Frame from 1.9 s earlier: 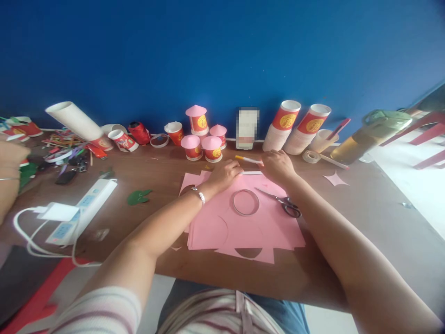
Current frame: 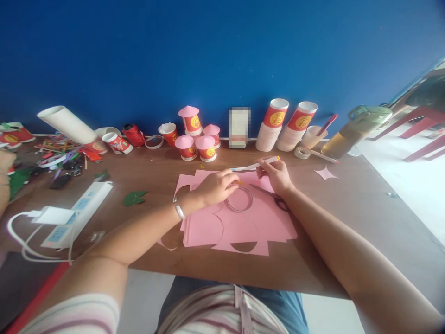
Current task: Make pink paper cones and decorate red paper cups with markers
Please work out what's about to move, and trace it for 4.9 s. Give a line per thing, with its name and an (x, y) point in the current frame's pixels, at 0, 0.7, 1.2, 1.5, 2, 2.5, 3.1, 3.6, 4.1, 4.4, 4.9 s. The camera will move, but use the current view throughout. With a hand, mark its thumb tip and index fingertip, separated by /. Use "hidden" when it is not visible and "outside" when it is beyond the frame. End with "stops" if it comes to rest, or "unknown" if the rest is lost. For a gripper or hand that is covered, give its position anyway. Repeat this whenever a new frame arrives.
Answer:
white marker with orange end: (264, 162) (268, 175) (264, 169) (240, 172) (237, 172) (237, 174) (224, 181) (228, 176) (242, 170) (252, 175) (267, 187)
left hand: (240, 188)/(239, 185) (252, 235)/(259, 209) (240, 220)/(255, 213) (241, 225)/(252, 215) (240, 217)/(253, 206) (252, 249)/(258, 202) stops
right hand: (258, 159)/(255, 165) (266, 172)/(261, 175) (256, 167)/(260, 173) (229, 173)/(240, 180) (227, 171)/(237, 177) (227, 173)/(236, 178) (219, 182)/(227, 186) (220, 177)/(231, 180) (234, 172)/(243, 176) (242, 175)/(250, 178) (259, 188)/(262, 190)

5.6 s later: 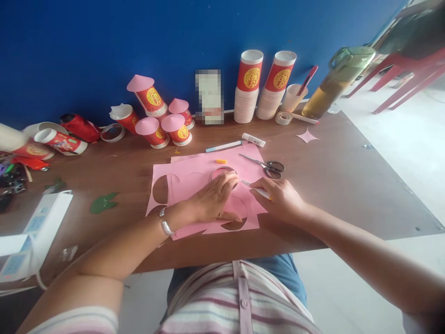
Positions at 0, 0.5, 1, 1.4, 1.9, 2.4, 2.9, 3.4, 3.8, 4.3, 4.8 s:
white marker with orange end: (259, 190) (252, 203) (278, 180) (249, 182) (245, 184) (244, 194) (199, 205) (204, 192) (206, 197) (223, 213) (235, 211)
left hand: (240, 224)/(244, 183) (241, 225)/(243, 183) (240, 226)/(243, 183) (239, 217)/(244, 185) (221, 191)/(237, 177) (218, 192)/(237, 179) (216, 191)/(236, 181) (214, 188)/(233, 184) (215, 190)/(234, 184) (216, 191)/(235, 182) (219, 192)/(237, 179)
right hand: (252, 190)/(251, 189) (248, 203)/(246, 202) (274, 203)/(260, 199) (244, 199)/(233, 194) (242, 200)/(229, 192) (243, 208)/(230, 200) (199, 218)/(202, 220) (204, 198)/(205, 201) (208, 205)/(210, 212) (223, 213)/(222, 216) (232, 212)/(230, 213)

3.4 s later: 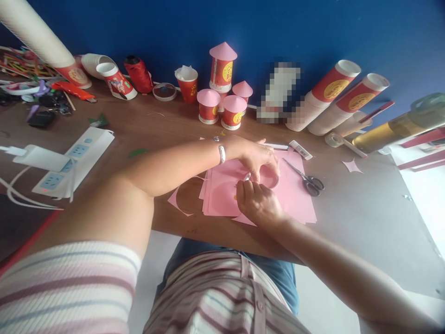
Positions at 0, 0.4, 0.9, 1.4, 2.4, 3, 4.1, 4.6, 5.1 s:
white marker with orange end: (246, 180) (249, 185) (263, 205) (279, 208) (319, 201) (318, 144) (316, 146) (314, 146) (306, 147)
paper cup rim ring: (266, 175) (267, 175) (270, 176) (272, 175) (273, 175) (279, 170) (187, 149) (189, 148) (193, 147)
left hand: (253, 179)/(273, 182) (253, 182)/(275, 183) (256, 183)/(277, 182) (260, 185)/(278, 179) (262, 184)/(278, 179) (261, 184)/(287, 172) (191, 157)/(186, 138) (224, 152)/(228, 136) (268, 152)/(267, 154)
right hand: (245, 185)/(243, 189) (250, 193)/(248, 200) (264, 206)/(261, 208) (274, 208)/(274, 208) (312, 200)/(308, 200) (328, 145)/(323, 147) (324, 149)/(315, 148) (322, 150)/(313, 150) (317, 151)/(309, 151)

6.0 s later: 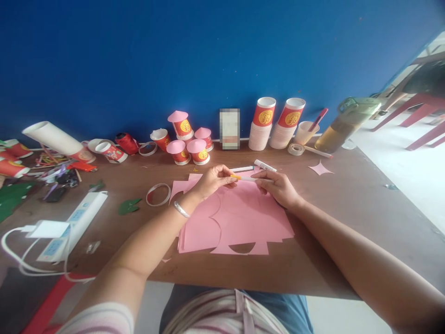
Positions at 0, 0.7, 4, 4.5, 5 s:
black-handled scissors: (277, 199) (277, 199) (263, 183) (236, 206) (238, 200)
pink paper sheet with scalloped cuts: (245, 212) (245, 212) (199, 163) (210, 173) (220, 181)
left hand: (239, 178)/(231, 177) (214, 185)/(216, 181) (196, 165)/(200, 163) unknown
right hand: (255, 179)/(253, 179) (257, 173)/(252, 172) (265, 192)/(258, 178) (234, 213)/(232, 203) (239, 210)/(237, 211)

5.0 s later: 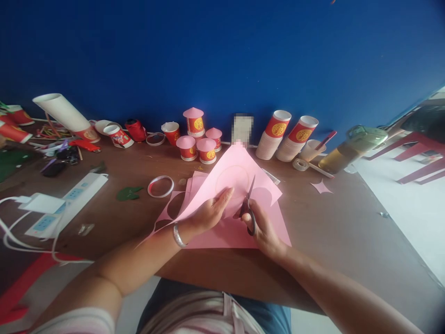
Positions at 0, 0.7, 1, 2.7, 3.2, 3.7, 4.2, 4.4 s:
pink paper sheet with scalloped cuts: (226, 183) (224, 180) (224, 179) hidden (217, 176) (217, 174) stops

